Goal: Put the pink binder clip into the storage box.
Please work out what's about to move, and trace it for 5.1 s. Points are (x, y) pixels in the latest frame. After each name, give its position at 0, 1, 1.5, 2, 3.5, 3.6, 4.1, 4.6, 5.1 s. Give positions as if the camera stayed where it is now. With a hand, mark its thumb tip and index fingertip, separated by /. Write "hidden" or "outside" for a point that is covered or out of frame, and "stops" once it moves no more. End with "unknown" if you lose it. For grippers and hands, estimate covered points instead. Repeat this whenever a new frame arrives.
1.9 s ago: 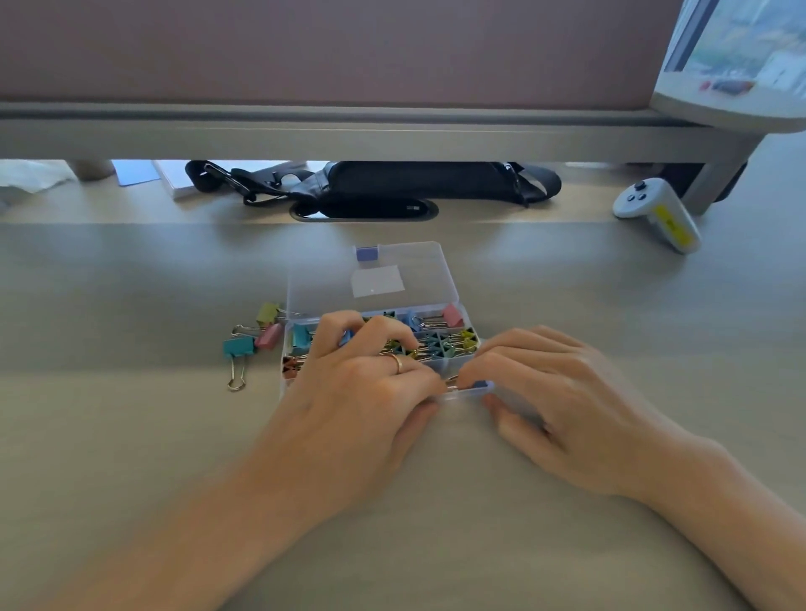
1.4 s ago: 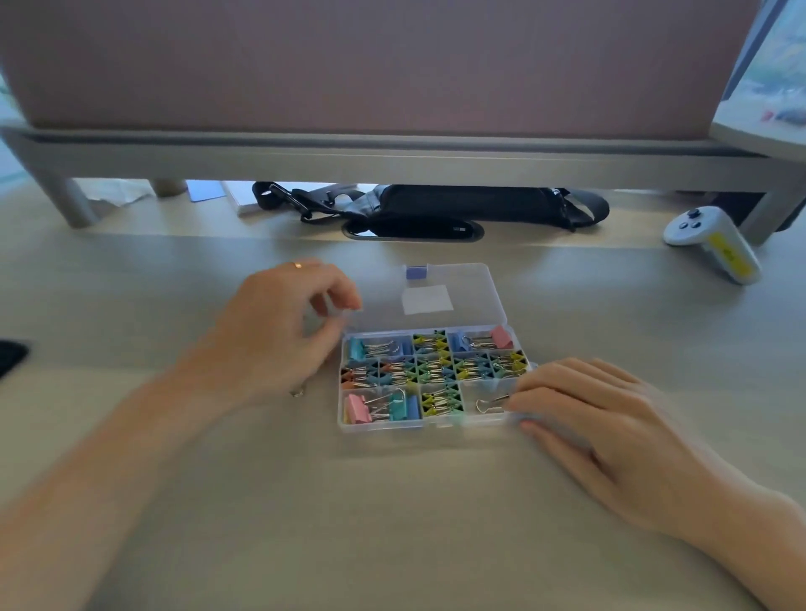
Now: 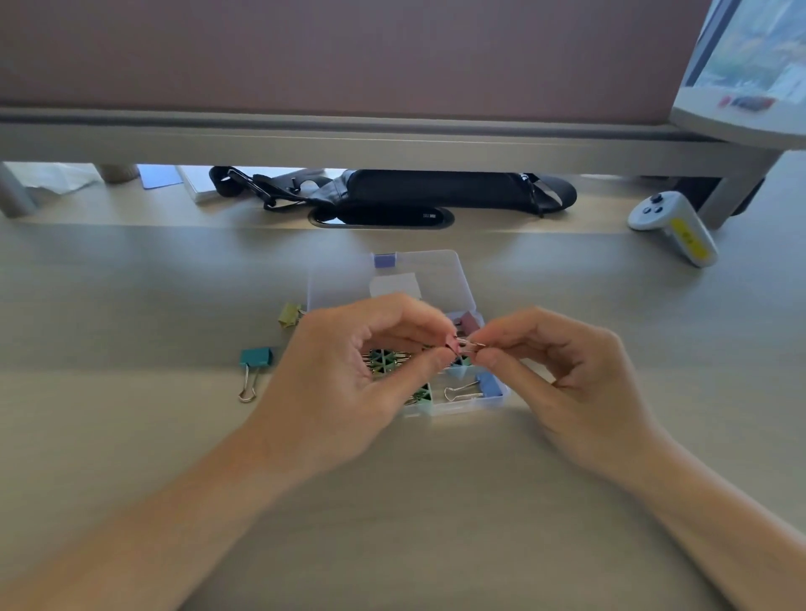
pink binder clip: (456, 345) (452, 394) (454, 395) (458, 393) (441, 393) stops
teal binder clip: (256, 360) (256, 360) (256, 360) (256, 360) (494, 333) (497, 330) (490, 345) (494, 358) (484, 382)
left hand: (446, 357)/(454, 335) (439, 404)/(433, 397) (442, 402)/(433, 407) (441, 405)/(433, 408) (489, 336)/(483, 309) (492, 332)/(489, 312) (467, 313)/(476, 340) (453, 357)/(467, 361) (454, 378)/(458, 394)
right hand: (485, 355)/(476, 347) (483, 392)/(477, 384) (484, 395)/(482, 396) (482, 393)/(479, 395) (493, 352)/(497, 319) (506, 351)/(502, 318) (505, 365)/(490, 337) (507, 366)/(499, 356) (502, 379)/(489, 380)

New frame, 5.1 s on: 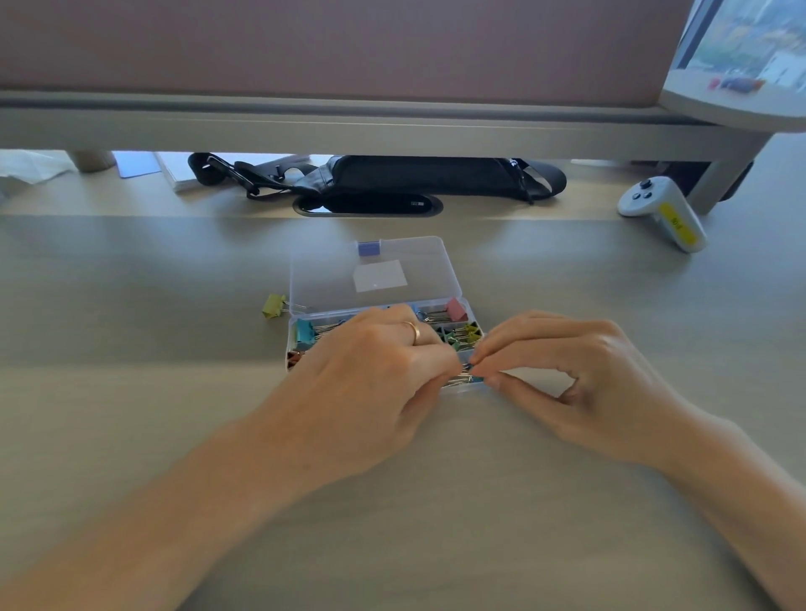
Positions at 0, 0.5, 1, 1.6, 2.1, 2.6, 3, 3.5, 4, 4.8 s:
yellow binder clip: (275, 306) (275, 306) (275, 306) (275, 306) (275, 306) (272, 314) (264, 300) (415, 329) (452, 310) (450, 346)
left hand: (441, 367)/(446, 383) (452, 389)/(441, 388) (451, 388)/(446, 388) (447, 389)/(453, 380) (246, 341)/(261, 282) (266, 334)/(280, 305) (270, 315)/(274, 298) (411, 350)/(428, 322) (445, 337)/(449, 310) (439, 353)/(456, 336)
right hand: (490, 368)/(477, 368) (495, 365)/(492, 359) (493, 370)/(480, 364) (491, 372)/(476, 367) (486, 377)/(472, 370) (483, 380)/(467, 362) (479, 381)/(464, 364) (487, 361)/(481, 321) (497, 318)/(489, 301) (487, 338)/(476, 327)

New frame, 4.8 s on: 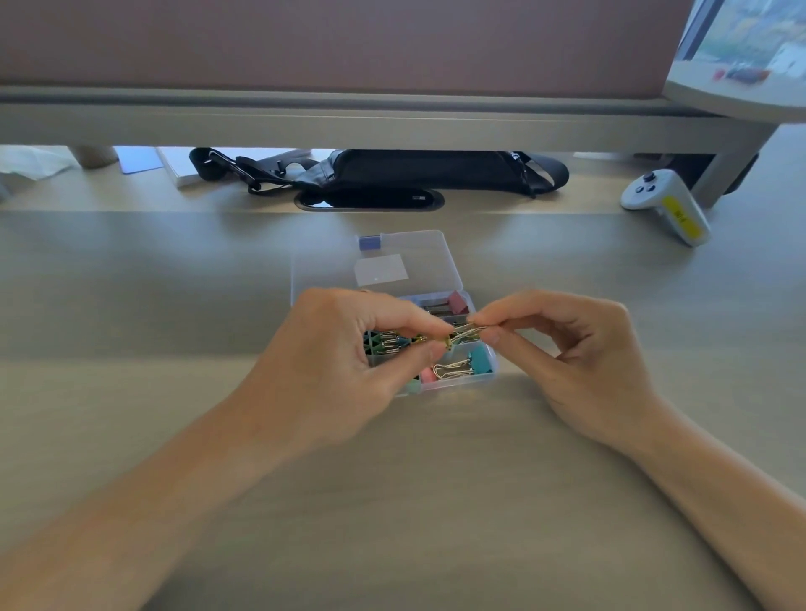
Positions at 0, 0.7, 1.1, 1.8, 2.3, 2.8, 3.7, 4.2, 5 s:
yellow binder clip: (451, 338) (451, 349) (451, 356) (442, 364) (441, 365) (444, 369) (443, 368) (442, 369) (433, 367)
left hand: (440, 345)/(456, 327) (436, 361)/(456, 350) (439, 368)/(452, 354) (429, 368)/(441, 358) (430, 370)/(440, 360) (437, 379)/(448, 357) (433, 376)/(431, 364) (431, 376)/(432, 361) (394, 375)/(398, 319)
right hand: (488, 330)/(477, 319) (484, 341)/(479, 337) (480, 347)/(483, 334) (495, 360)/(485, 345) (495, 360)/(481, 339) (483, 362)/(476, 353) (470, 366)/(465, 366) (472, 365)/(466, 364) (462, 366)/(456, 314)

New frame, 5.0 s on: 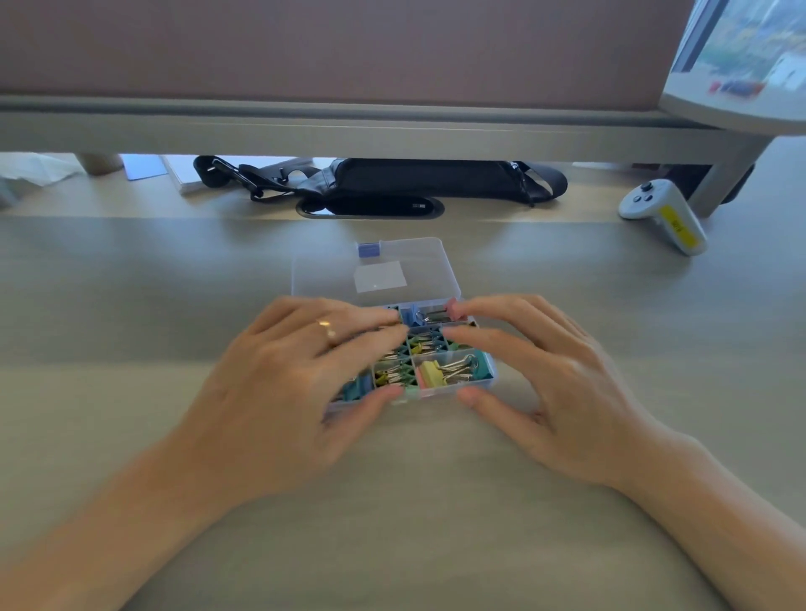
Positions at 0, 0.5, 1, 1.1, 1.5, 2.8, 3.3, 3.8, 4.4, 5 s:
left hand: (392, 382)/(396, 326) (355, 399)/(346, 314) (351, 397)/(342, 328) (350, 401)/(343, 328) (323, 422)/(341, 367) (299, 412)/(300, 401) (307, 420)/(332, 379) (319, 422)/(350, 385) (412, 420)/(441, 379) (386, 397)/(413, 343)
right hand: (459, 373)/(454, 322) (403, 394)/(419, 300) (402, 398)/(422, 304) (399, 401)/(418, 305) (425, 410)/(429, 316) (358, 417)/(348, 400) (362, 412)/(360, 374) (503, 407)/(471, 369) (502, 409)/(471, 371) (502, 411)/(472, 364)

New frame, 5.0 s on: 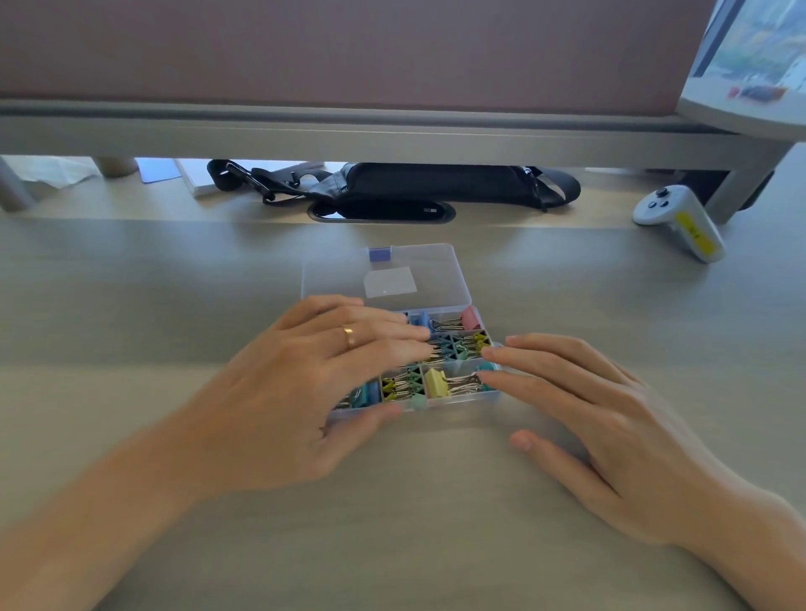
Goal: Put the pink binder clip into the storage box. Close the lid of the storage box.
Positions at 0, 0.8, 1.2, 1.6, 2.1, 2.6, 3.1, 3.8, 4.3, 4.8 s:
clear plastic storage box with hinged lid: (395, 346) (395, 346) (395, 346) (395, 346) (395, 346) (396, 338) (400, 359) stops
left hand: (398, 405)/(426, 350) (316, 414)/(334, 378) (337, 427)/(351, 327) (352, 428)/(363, 323) (286, 283)/(284, 246) (266, 225)/(293, 229) (293, 352)/(315, 325) (295, 424)/(323, 371) (298, 418)/(318, 387) (340, 418)/(348, 391)
right hand: (516, 421)/(485, 373) (499, 444)/(462, 365) (472, 451)/(434, 368) (471, 459)/(437, 368) (535, 321)/(510, 259) (522, 206)/(481, 229) (558, 324)/(503, 302) (520, 403)/(509, 371) (516, 400)/(508, 387) (514, 405)/(505, 386)

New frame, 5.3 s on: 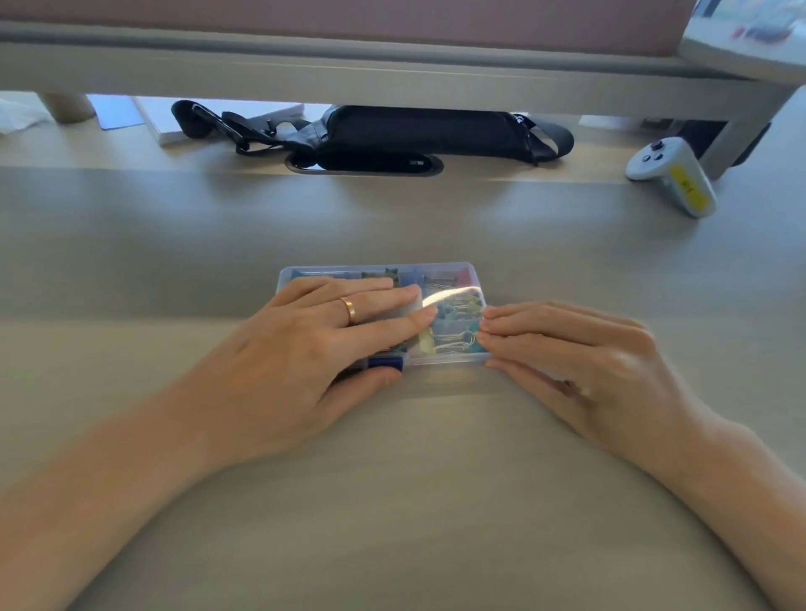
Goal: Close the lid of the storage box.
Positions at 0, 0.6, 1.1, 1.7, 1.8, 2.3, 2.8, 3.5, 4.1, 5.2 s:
clear plastic storage box with hinged lid: (382, 316) (383, 319) (383, 314) (386, 312) (385, 312) (383, 314) (384, 311) (384, 304) (386, 276) (391, 272)
left hand: (392, 361)/(424, 308) (335, 369)/(361, 319) (339, 361)/(360, 315) (340, 358)/(360, 316) (341, 358)/(359, 314) (336, 357)/(361, 320) (336, 354)/(360, 315) (325, 328)/(356, 299) (341, 287)/(350, 252) (335, 273)/(376, 264)
right hand: (500, 351)/(492, 340) (457, 356)/(460, 318) (427, 332)/(415, 351) (414, 356)/(421, 365) (417, 360)/(421, 369) (442, 363)/(429, 318) (444, 339)/(432, 312) (435, 337)/(433, 296) (426, 295)/(421, 234) (414, 286)/(409, 233)

